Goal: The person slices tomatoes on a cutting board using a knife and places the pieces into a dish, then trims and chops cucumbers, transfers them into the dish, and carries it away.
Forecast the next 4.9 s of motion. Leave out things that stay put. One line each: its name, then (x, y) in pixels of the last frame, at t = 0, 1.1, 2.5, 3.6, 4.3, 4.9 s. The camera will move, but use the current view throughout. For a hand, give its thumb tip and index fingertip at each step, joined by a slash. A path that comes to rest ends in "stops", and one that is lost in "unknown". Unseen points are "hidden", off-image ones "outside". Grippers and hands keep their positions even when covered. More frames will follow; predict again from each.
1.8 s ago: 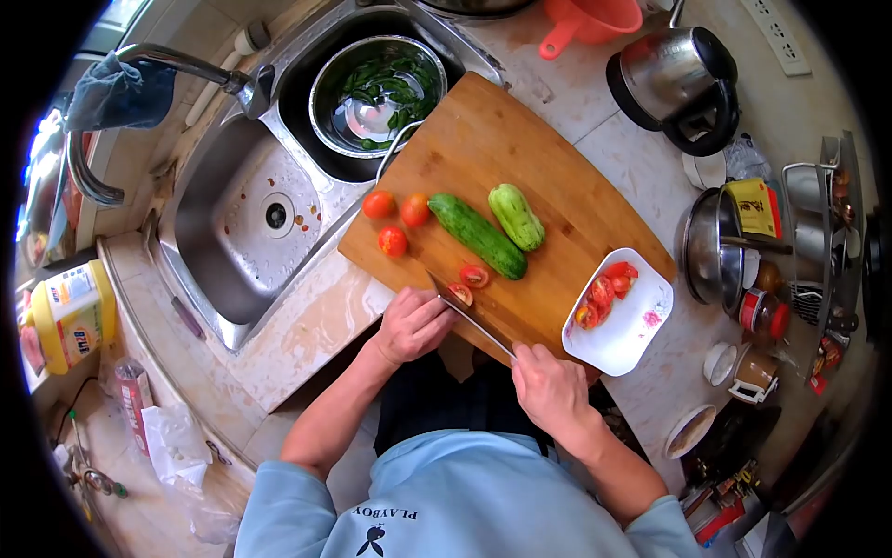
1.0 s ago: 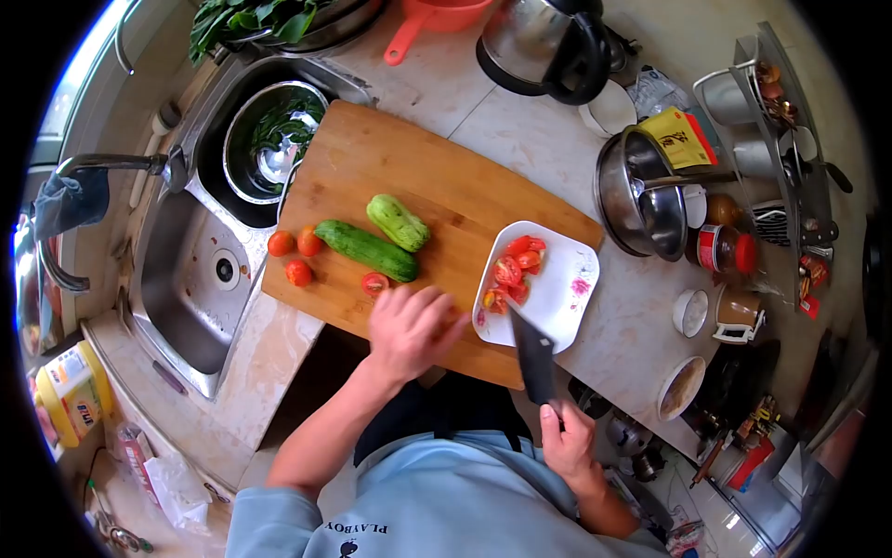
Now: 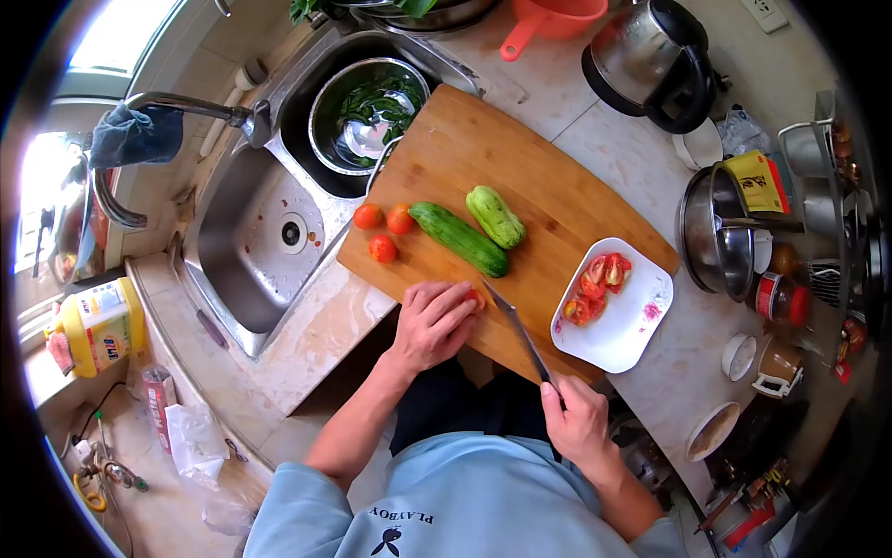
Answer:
steel cleaver with dark handle: (519, 332) (558, 373) (637, 365) (605, 356) (477, 325) (477, 321)
small red tomato: (472, 300) (482, 294) (492, 313) hidden hidden hidden
small red tomato: (382, 248) (382, 248) (382, 248) (386, 251) (450, 292) (448, 290)
left hand: (469, 317)/(475, 304) (490, 306)/(479, 276) (499, 316)/(500, 297) (393, 262)/(381, 238) (447, 306)/(445, 295) (440, 300)/(438, 290)
right hand: (544, 387)/(546, 376) (574, 413)/(576, 399) (628, 416)/(622, 426) (600, 411)/(595, 420) (508, 373)/(512, 353) (507, 370)/(518, 368)

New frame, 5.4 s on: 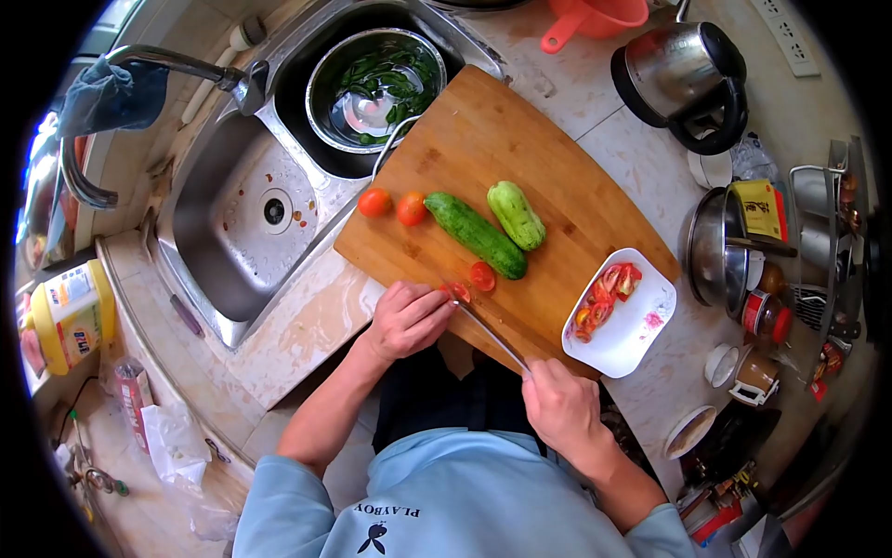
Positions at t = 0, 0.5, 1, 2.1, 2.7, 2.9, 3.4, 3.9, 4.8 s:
steel cleaver with dark handle: (492, 335) (470, 317) (520, 353) (637, 362) (632, 368) (590, 358) (514, 335) (499, 332) (609, 378)
small red tomato: (457, 292) (457, 288) (481, 289) (497, 281) (497, 281) (490, 281) (484, 307) (487, 303) hidden
left hand: (442, 312)/(450, 304) (441, 307)/(447, 300) (464, 310)/(465, 284) (508, 325)/(514, 312) (522, 315)/(523, 294) (489, 290)/(487, 273) (478, 326)/(481, 315) (475, 324)/(480, 314) (534, 317)/(545, 303)
right hand: (524, 379)/(530, 369) (510, 363)/(513, 354) (550, 399)/(553, 381) (628, 412)/(627, 414) (617, 421)/(615, 421) (591, 416)/(592, 410) (543, 384)/(546, 368) (533, 383)/(537, 364) (616, 435)/(617, 424)

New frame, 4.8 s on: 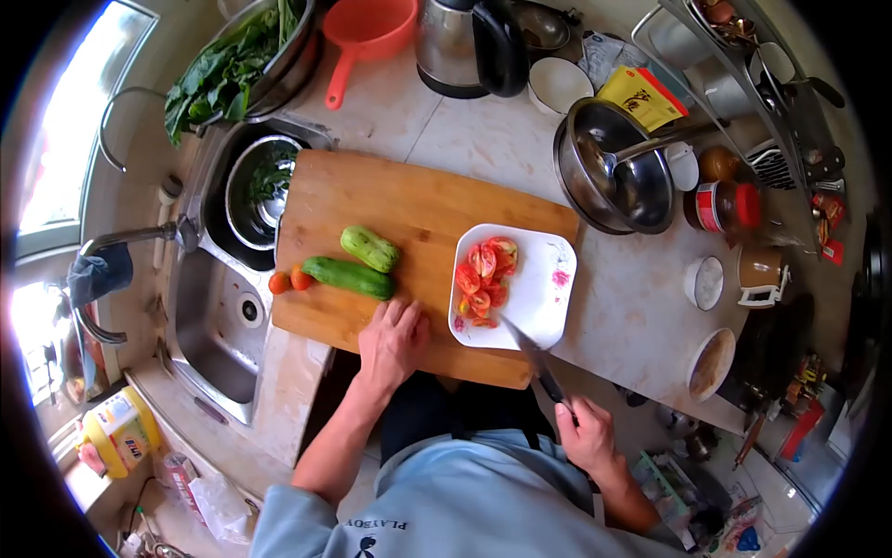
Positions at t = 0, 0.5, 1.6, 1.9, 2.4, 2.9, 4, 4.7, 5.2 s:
steel cleaver with dark handle: (530, 353) (530, 359) (560, 341) (568, 339) (578, 338) (522, 339) (389, 357) (386, 359) (410, 357)
small red tomato: hidden hidden hidden (448, 353) (475, 301) hidden hidden hidden hidden
small red tomato: (280, 282) (280, 282) (280, 282) (280, 282) (280, 282) (289, 299) (374, 332) (379, 333) (400, 341)
left hand: (421, 323)/(420, 308) (424, 331)/(426, 317) (432, 334)/(430, 319) (453, 341)/(458, 331) (495, 354)/(496, 343) (293, 312)/(274, 292) (365, 354)/(365, 347) (366, 361)/(366, 349) (369, 352)/(362, 340)
right hand: (561, 408)/(559, 397) (561, 406)/(561, 390) (568, 397)/(573, 405) (575, 396)/(578, 405) (577, 393)/(573, 403) (535, 395)/(538, 406) (429, 390)/(432, 379) (429, 389)/(430, 376) (450, 386)/(456, 380)

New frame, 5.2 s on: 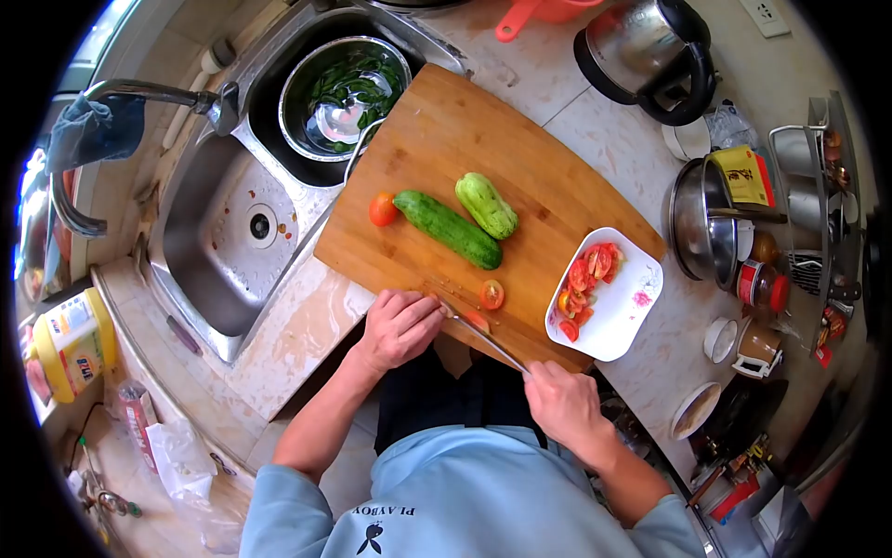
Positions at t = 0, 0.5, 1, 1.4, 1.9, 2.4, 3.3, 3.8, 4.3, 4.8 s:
steel cleaver with dark handle: (486, 338) (545, 355) (626, 336) (635, 334) (619, 343) (516, 341) (571, 373) (620, 355) (609, 351) (536, 341)
small red tomato: (471, 315) (488, 289) (488, 289) (488, 289) (493, 290) (482, 304) hidden hidden hidden hidden
small red tomato: (383, 209) (383, 209) (383, 209) (383, 209) (383, 209) (383, 209) (383, 209) (383, 209) (383, 209) (384, 272)
left hand: (439, 321)/(443, 308) (460, 308)/(452, 282) (506, 328)/(522, 314) (584, 331)/(607, 314) (500, 307)/(518, 287) (474, 332)/(486, 322) (498, 319)/(507, 301) (577, 315)/(595, 303) (394, 256)/(384, 227) (386, 288)/(370, 265)
right hand: (526, 379)/(533, 374) (580, 404)/(589, 379) (630, 397)/(636, 381) (635, 398)/(638, 385) (621, 401)/(623, 387) (551, 390)/(554, 374) (595, 416)/(597, 401) (626, 406)/(622, 412) (609, 407)/(604, 417) (556, 400)/(554, 398)

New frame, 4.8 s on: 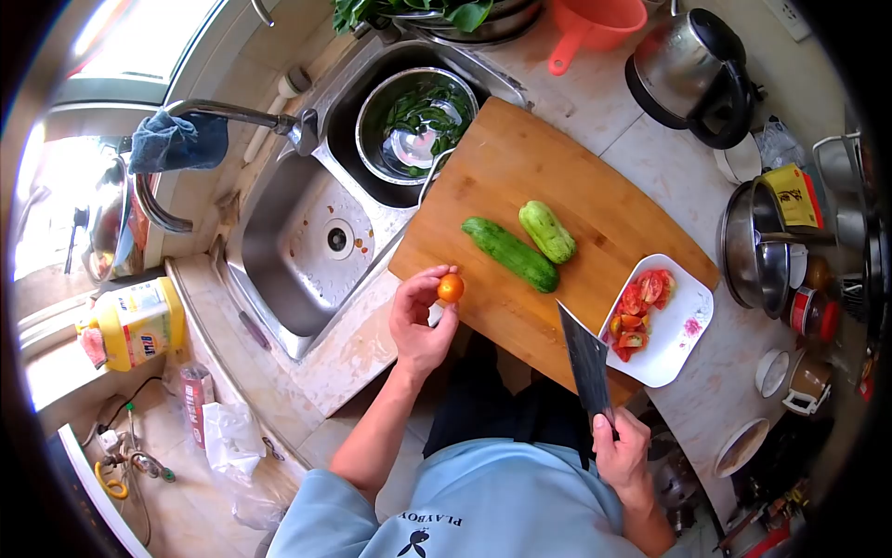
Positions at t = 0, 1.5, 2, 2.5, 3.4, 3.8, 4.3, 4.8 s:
steel cleaver with dark handle: (585, 361) (488, 333) (511, 343) (573, 371) (680, 394) (679, 382) (537, 312) (505, 307)
small red tomato: (450, 287) (472, 303) (476, 300) (485, 291) (519, 279) (519, 279) (494, 274) (481, 274)
left hand: (451, 302)/(437, 281) (463, 328)/(471, 317) (469, 323)/(471, 314) (494, 308)/(482, 284) (656, 330)/(661, 317) (580, 319)/(593, 308) (481, 297)/(490, 276) (474, 306)/(485, 288)
right hand: (598, 420)/(597, 418) (527, 379)/(533, 364) (545, 383)/(550, 368) (598, 414)/(601, 402) (663, 441)/(652, 454) (668, 434)/(660, 440) (568, 371)/(573, 353) (532, 358)/(540, 340)

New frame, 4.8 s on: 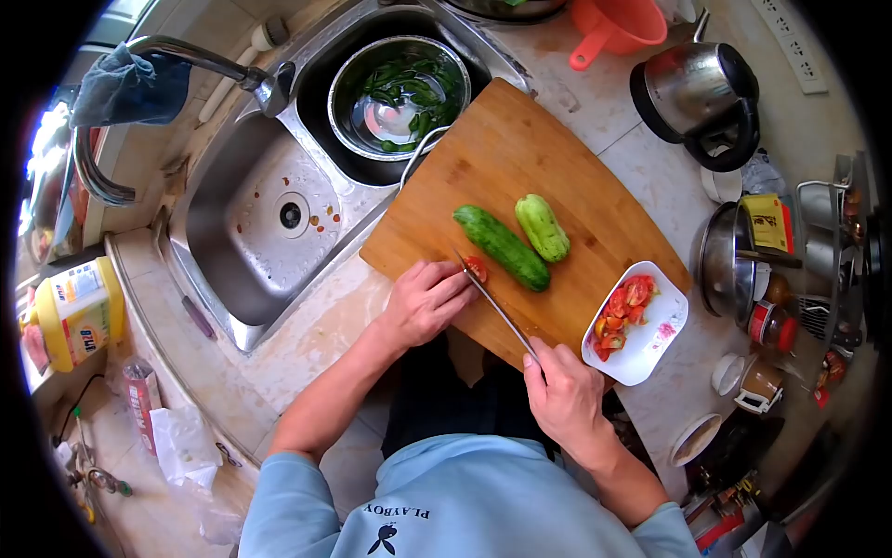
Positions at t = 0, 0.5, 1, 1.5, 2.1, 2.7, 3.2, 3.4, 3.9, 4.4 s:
steel cleaver with dark handle: (496, 306) (501, 308) (550, 367) (623, 366) (671, 374) (646, 359) (504, 288) (402, 251) (221, 213) (182, 222)
small red tomato: (474, 269) (474, 268) (480, 267) (505, 301) hidden hidden hidden hidden hidden hidden
left hand: (460, 302)/(475, 284) (462, 295)/(475, 278) (491, 288)/(472, 244) (514, 295)/(510, 285) (559, 397)/(578, 366) (336, 239)/(317, 202) (252, 114)/(249, 100) (260, 116)/(267, 101) (165, 171)/(173, 200) (223, 285)/(224, 281)
right hand: (526, 360)/(532, 341) (530, 359)/(535, 341) (579, 413)/(581, 397) (625, 419)/(621, 416) (655, 422)/(643, 439) (634, 413)/(624, 430) (522, 377)/(523, 399) (435, 331)/(439, 356) (235, 216)/(247, 228) (208, 238)/(196, 216)

